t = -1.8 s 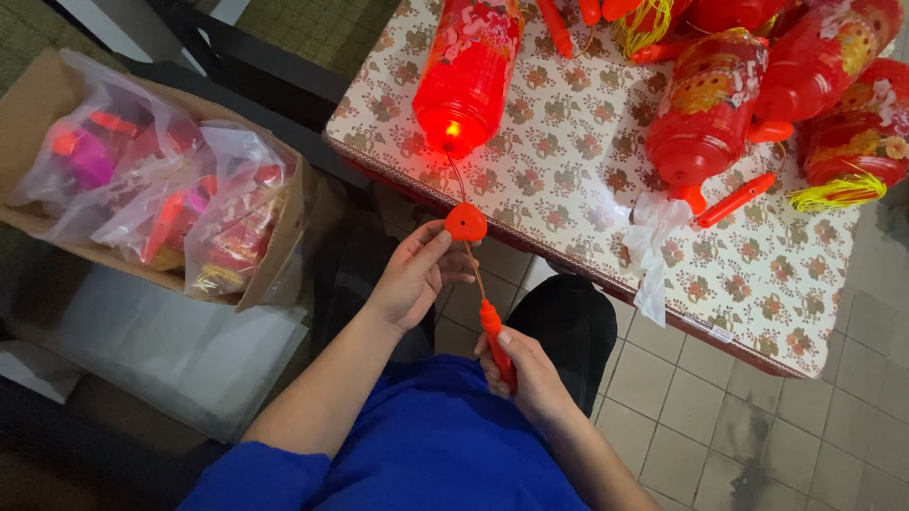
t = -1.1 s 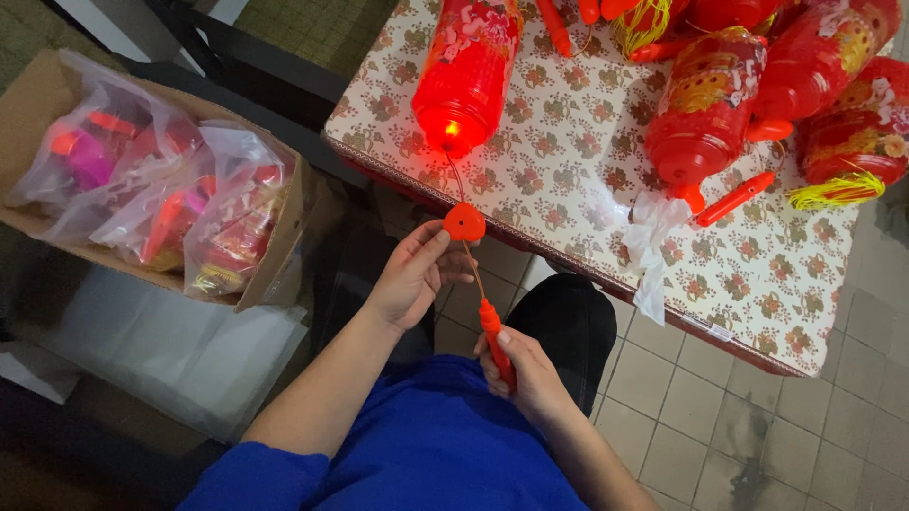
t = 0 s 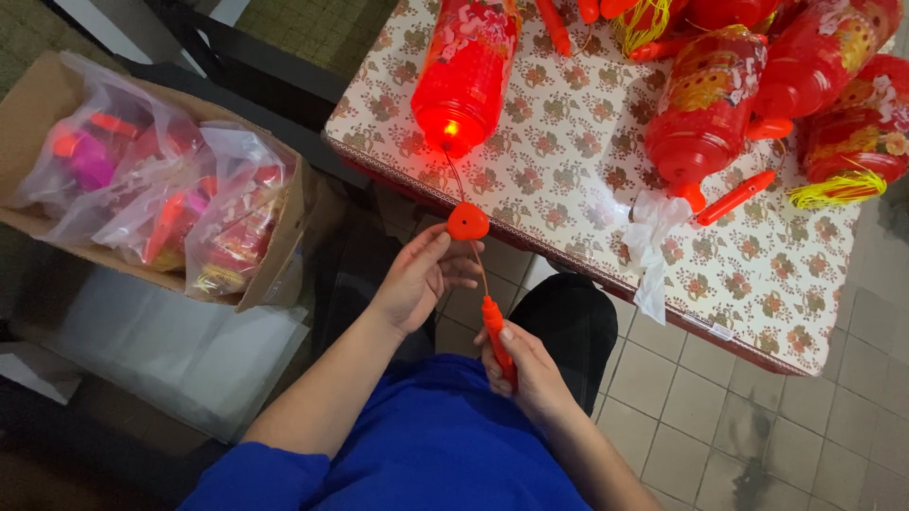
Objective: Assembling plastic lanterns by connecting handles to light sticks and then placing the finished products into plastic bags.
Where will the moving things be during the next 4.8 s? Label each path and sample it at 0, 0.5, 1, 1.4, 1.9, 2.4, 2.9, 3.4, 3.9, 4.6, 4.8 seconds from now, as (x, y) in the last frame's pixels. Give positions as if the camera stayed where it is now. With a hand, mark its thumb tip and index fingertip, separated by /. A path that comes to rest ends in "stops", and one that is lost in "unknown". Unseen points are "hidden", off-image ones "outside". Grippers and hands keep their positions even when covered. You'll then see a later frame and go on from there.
orange tube handle: (498, 341) (505, 338) (506, 338) (503, 336) (508, 310) (512, 288) (522, 294) (528, 283) (535, 287) stops
round orange lantern cap: (467, 223) (476, 223) (477, 223) (474, 224) (468, 217) (457, 197) stops
orange cone-shaped handle tip: (489, 305) (497, 301) (498, 301) (495, 300) (497, 267) (501, 255) (507, 253) (511, 246) stops
left hand: (448, 238)/(465, 229) (492, 309)/(509, 294) (497, 308)/(513, 302) (492, 310)/(506, 303) (493, 273)/(511, 263) (504, 258)/(514, 243) (516, 263)/(523, 243) (516, 255)/(522, 234) stops
right hand: (501, 328)/(477, 345) (512, 321)/(484, 343) (511, 325)/(485, 346) (508, 329)/(483, 344) (519, 288)/(507, 344) (510, 292)/(490, 286) (530, 286)/(501, 281) (538, 277)/(515, 270) (545, 275)/(518, 268) (525, 278)/(536, 255) (554, 272)/(525, 258)

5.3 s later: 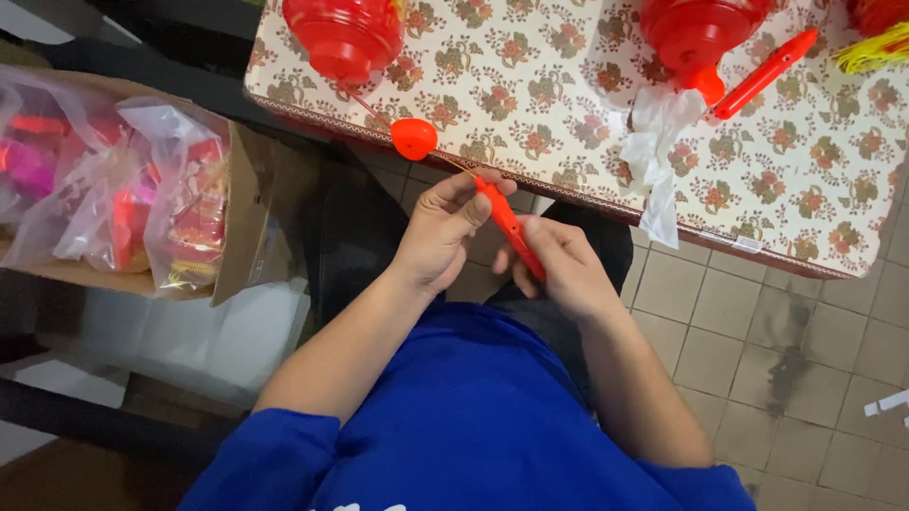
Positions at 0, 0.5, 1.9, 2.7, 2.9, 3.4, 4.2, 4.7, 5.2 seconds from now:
orange tube handle: (517, 236) (520, 241) (559, 215) (544, 235) (547, 231) (546, 221) (599, 13) (592, 20) (609, 31)
orange cone-shaped handle tip: (484, 187) (487, 186) (510, 146) stops
blue and silver battery: hidden hidden (552, 182) (483, 253) (481, 243) (473, 210) (512, 86) (536, 13) (531, 20)
blue and silver battery: hidden hidden hidden hidden (491, 247) (517, 211) (576, 4) (571, 18) (569, 21)
left hand: (491, 199)/(495, 173) (498, 197)/(499, 172) (502, 164)/(494, 178) (486, 239)/(503, 229) (490, 248)/(501, 234) (510, 211)/(505, 199) (530, 37)/(514, 34) (538, 38)/(528, 32) (519, 55)/outside
right hand: (529, 217)/(489, 222) (535, 215)/(498, 255) (538, 220)/(557, 198) (514, 243)/(536, 188) (518, 238)/(534, 200) (522, 214)/(506, 188) (562, 21)/(576, 33) (561, 38)/(588, 42) (569, 34)/(591, 60)

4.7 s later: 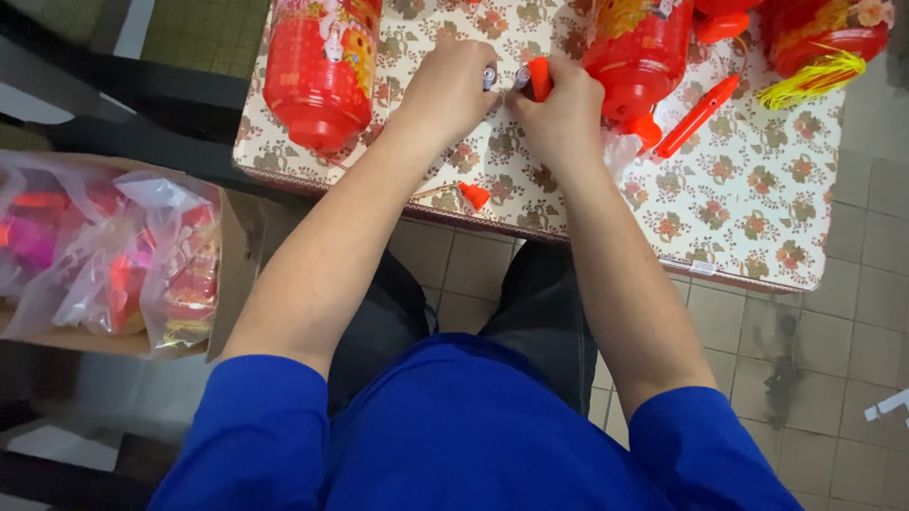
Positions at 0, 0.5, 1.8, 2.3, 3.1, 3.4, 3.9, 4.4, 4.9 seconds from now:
orange tube handle: (540, 80) (552, 91) (477, 284) (475, 286) stops
round orange lantern cap: hidden hidden (365, 196) (367, 208) (373, 206) (373, 208) (381, 209) stops
orange cone-shaped handle tip: (474, 196) (474, 196) (441, 239) (440, 242) (440, 243) (442, 245) stops
left hand: (495, 96)/(485, 92) (476, 115)/(463, 57) (433, 240)/(455, 222) (444, 246)/(453, 232) (442, 251)/(458, 238) (449, 254)/(458, 239) (452, 258)/(460, 235) stops
right hand: (515, 95)/(538, 99) (518, 95)/(540, 116) (480, 310)/(476, 280) (473, 307)/(477, 274) (485, 297)/(456, 283) (479, 302)/(476, 290) (475, 300)/(466, 298) (483, 292)/(459, 310) (464, 308)/(471, 296)

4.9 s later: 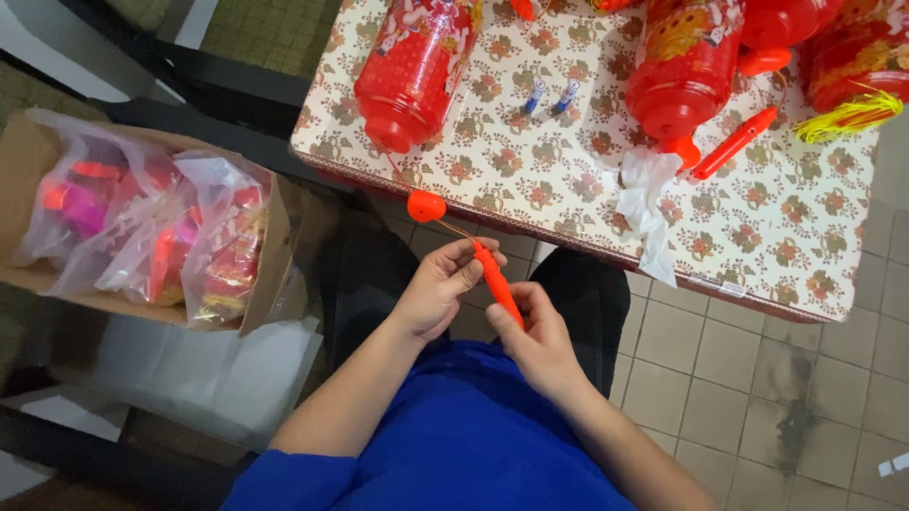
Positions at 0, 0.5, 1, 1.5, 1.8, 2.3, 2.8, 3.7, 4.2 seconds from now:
orange tube handle: (501, 291) (501, 291) (501, 286) (497, 281) (500, 277) (498, 281) (500, 284) (507, 265) (544, 185)
round orange lantern cap: (426, 206) (428, 205) (427, 203) (428, 204) (431, 203) (427, 203) (421, 204) (429, 202) (431, 168)
orange cone-shaped handle tip: (480, 250) (480, 251) (478, 247) (480, 250) (482, 244) (478, 248) (469, 252) (485, 239) (513, 178)
left hand: (484, 262)/(495, 244) (485, 263)/(495, 243) (483, 260)/(494, 240) (484, 260)/(495, 242) (478, 251)/(492, 234) (487, 260)/(495, 245) (485, 255)/(485, 240) (491, 248)/(491, 235) (445, 245)/(451, 231)
right hand: (493, 308)/(498, 298) (497, 309)/(505, 302) (501, 306)/(500, 301) (505, 301)/(494, 301) (508, 299)/(496, 289) (514, 294)/(484, 297) (499, 297)/(503, 284) (523, 282)/(507, 278) (559, 197)/(562, 174)

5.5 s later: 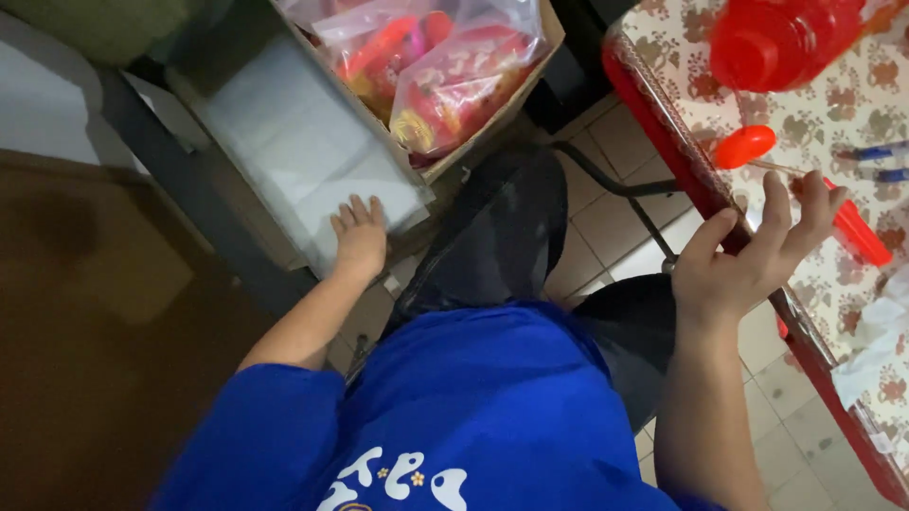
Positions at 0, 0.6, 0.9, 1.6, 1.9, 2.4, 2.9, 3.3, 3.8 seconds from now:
clear plastic bag: (313, 156) (315, 173) (372, 274) (564, 182) (624, 208) (867, 402) (743, 326) (699, 393) (665, 302)
left hand: (371, 243)/(372, 198) (298, 216)/(311, 224) (390, 276)/(390, 268) (465, 66)/(466, 69) (492, 108)/(492, 110) (668, 307)/(683, 279) (716, 311)/(680, 323) outside (707, 284)/(659, 312)
right hand: (743, 211)/(767, 174) (720, 227)/(727, 198) (652, 248)/(646, 235) (688, 288)/(660, 277) (746, 328)/(720, 318) (828, 486)/(857, 495) (702, 347)/(736, 375) (729, 370)/(695, 394) (779, 310)/(800, 315)

